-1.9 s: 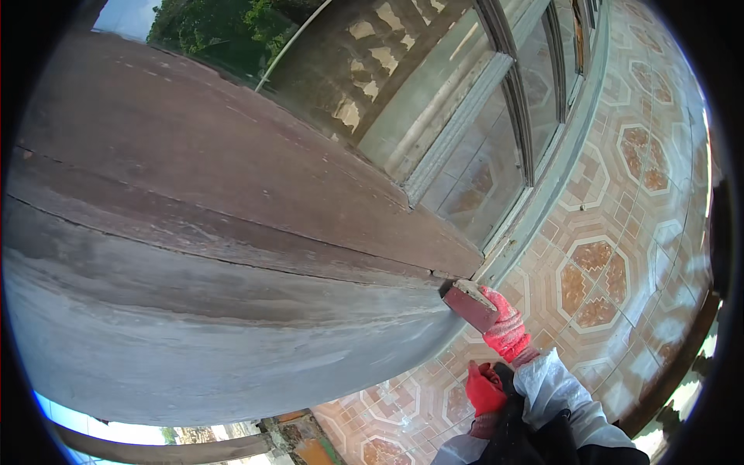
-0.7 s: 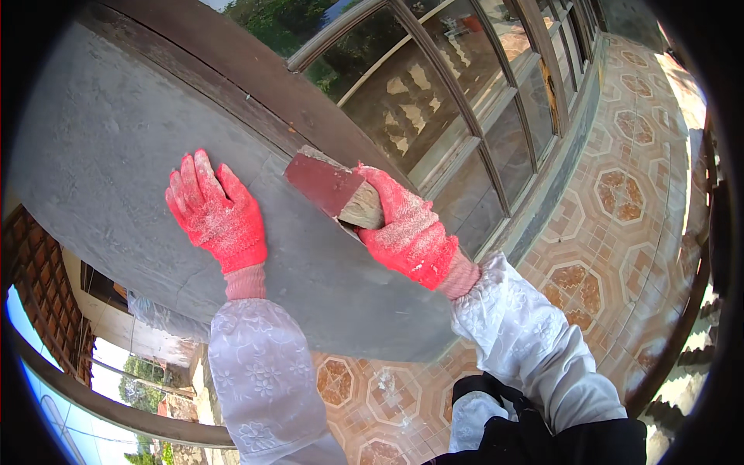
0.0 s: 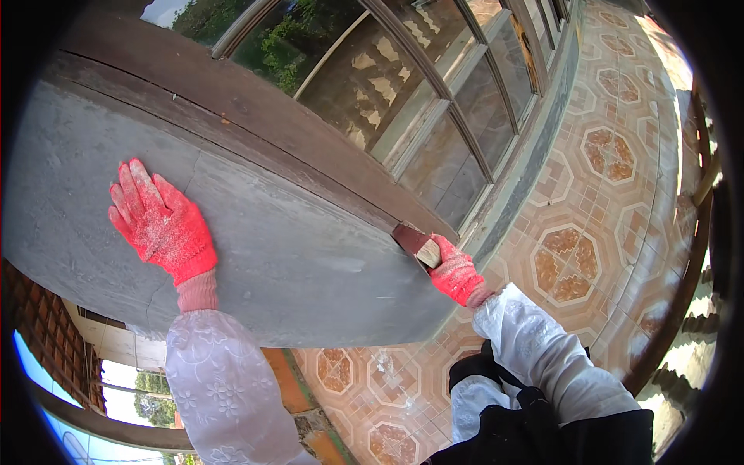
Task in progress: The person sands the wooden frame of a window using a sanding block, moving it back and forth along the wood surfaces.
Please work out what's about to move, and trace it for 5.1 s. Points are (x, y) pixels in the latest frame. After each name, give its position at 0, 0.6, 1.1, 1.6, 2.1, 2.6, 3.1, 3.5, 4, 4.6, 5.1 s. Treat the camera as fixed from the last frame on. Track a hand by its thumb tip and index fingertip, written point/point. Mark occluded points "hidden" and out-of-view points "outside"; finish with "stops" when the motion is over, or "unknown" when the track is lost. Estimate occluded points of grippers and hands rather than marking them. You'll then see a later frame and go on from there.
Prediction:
wooden sanding block with red sandpaper: (417, 245) (360, 228) (336, 221) (317, 215) (315, 217) (316, 224) (338, 231) (395, 246) (404, 250) (369, 244) (302, 194)
left hand: (156, 176)/(135, 159) (157, 182)/(135, 163) (153, 184)/(134, 166) (152, 183)/(131, 166) (149, 184)/(127, 166) (149, 185)/(127, 168) (149, 183)/(127, 165) (146, 189)/(124, 170) (145, 187)/(124, 168) (152, 190)/(129, 173) (161, 186)/(141, 168)
right hand: (419, 263)/(423, 231) (383, 255)/(382, 213) (363, 251)/(362, 207) (353, 249)/(352, 200) (340, 253)/(340, 197) (348, 259)/(347, 205) (371, 258)/(364, 215) (413, 269)/(412, 236) (423, 272)/(421, 240) (400, 268)/(396, 230) (340, 226)/(333, 177)

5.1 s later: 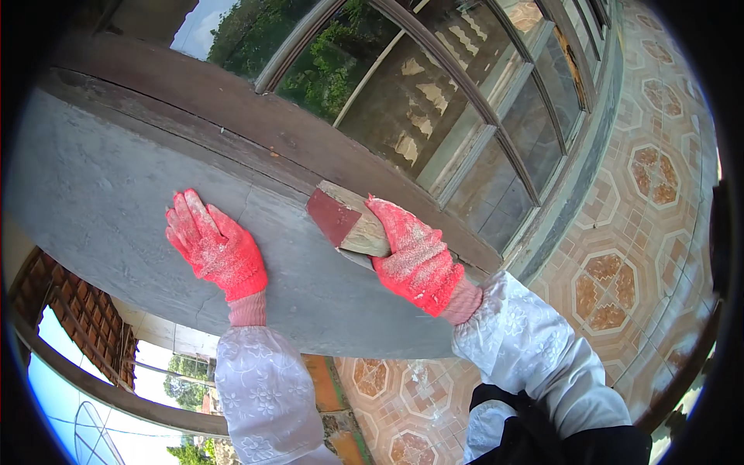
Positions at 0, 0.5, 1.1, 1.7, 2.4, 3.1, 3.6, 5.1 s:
wooden sanding block with red sandpaper: (348, 221) (303, 185) (355, 216) (392, 231) (273, 175) (373, 225) (372, 223) (385, 227)
right hand: (383, 252)/(378, 206) (341, 226)/(334, 168) (373, 251)/(375, 197) (402, 259)/(406, 210) (307, 210)/(300, 153) (387, 253)/(389, 205) (385, 254)/(384, 202) (397, 257)/(398, 207)

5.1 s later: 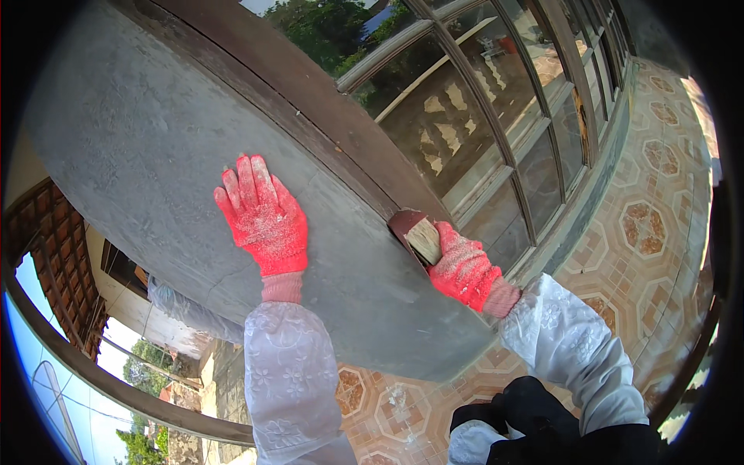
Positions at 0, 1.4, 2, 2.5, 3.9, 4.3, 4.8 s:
wooden sanding block with red sandpaper: (416, 236) (440, 268) (435, 273) (421, 261) (427, 233) (381, 198) (398, 220)
right hand: (424, 263)/(430, 221) (450, 297)/(457, 259) (446, 298)/(453, 263) (435, 292)/(442, 253) (428, 258)/(441, 217) (393, 227)/(401, 178) (401, 255)/(409, 207)

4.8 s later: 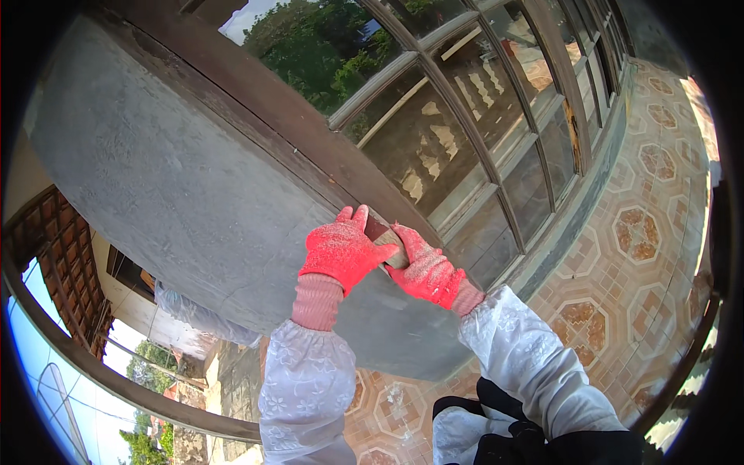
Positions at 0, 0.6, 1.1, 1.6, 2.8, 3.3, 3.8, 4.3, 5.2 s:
wooden sanding block with red sandpaper: (386, 239) (387, 240) (388, 248) (395, 246) (400, 258) hidden hidden hidden (419, 267)
left hand: (388, 249)/(353, 205) (391, 252)/(359, 212) (383, 250)/(378, 208) (384, 256)/(397, 241) (392, 244)/(401, 228) (407, 247)/(407, 238) (407, 240)/(406, 236) (405, 248)/(415, 235) (415, 246)/(416, 231)
right hand: (388, 270)/(396, 227) (374, 279)/(389, 228) (382, 272)/(394, 227) (388, 248)/(395, 222) (392, 270)/(402, 240) (393, 263)/(400, 234) (403, 282)/(405, 244) (399, 282)/(397, 254) (477, 205)/(436, 200)

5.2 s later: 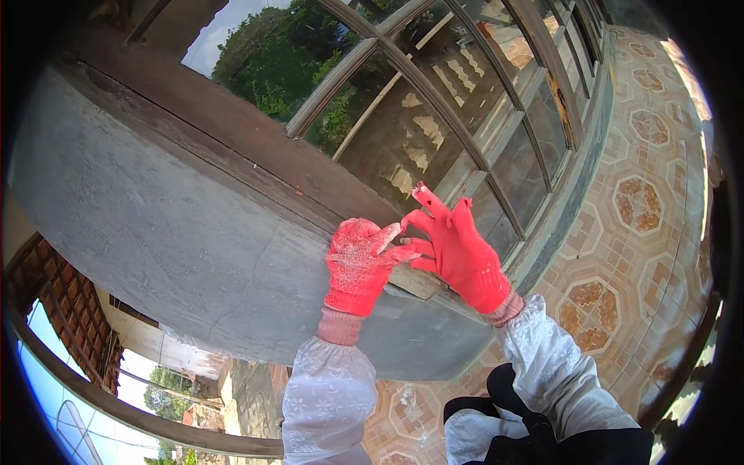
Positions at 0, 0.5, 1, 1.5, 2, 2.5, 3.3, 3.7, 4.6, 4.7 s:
wooden sanding block with red sandpaper: (407, 274) (408, 274) (410, 274) (407, 275) (398, 269) (398, 268) (367, 243) (312, 226) (398, 277) (413, 288)
left hand: (401, 252)/(399, 235) (398, 252)/(399, 241) (402, 253)/(400, 237) (394, 248)/(399, 237) (389, 246)/(398, 227) (396, 244)/(397, 221) (201, 215)/(170, 201) (199, 219)/(172, 203) (227, 210)/(204, 191) (239, 207)/(217, 185)
right hand: (461, 201)/(415, 199) (466, 196)/(408, 202) (458, 175)/(411, 172) (502, 187)/(449, 186) (385, 294)/(392, 232) (389, 292)/(386, 236) (383, 286)/(385, 231) (348, 278)/(346, 214) (390, 304)/(404, 256) (399, 307)/(413, 268)

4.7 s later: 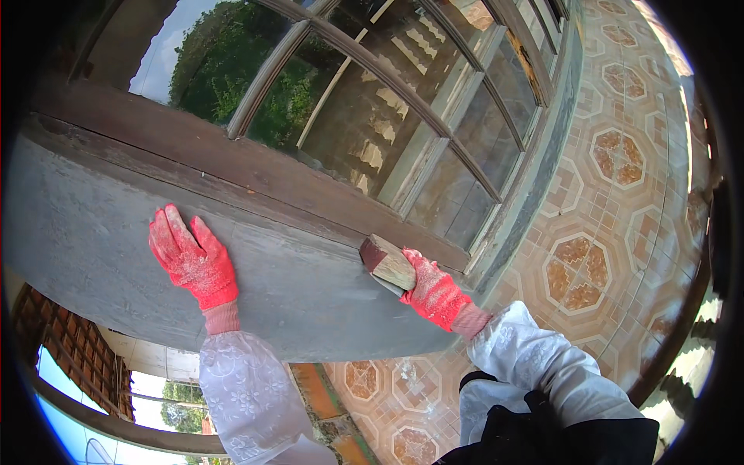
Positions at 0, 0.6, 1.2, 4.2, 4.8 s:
wooden sanding block with red sandpaper: (387, 264) (337, 262) (390, 265) (430, 296) (461, 287)
right hand: (375, 284)/(385, 243) (369, 304)/(370, 244) (412, 294)/(409, 250) (448, 313)/(447, 280) (464, 299)/(465, 281)

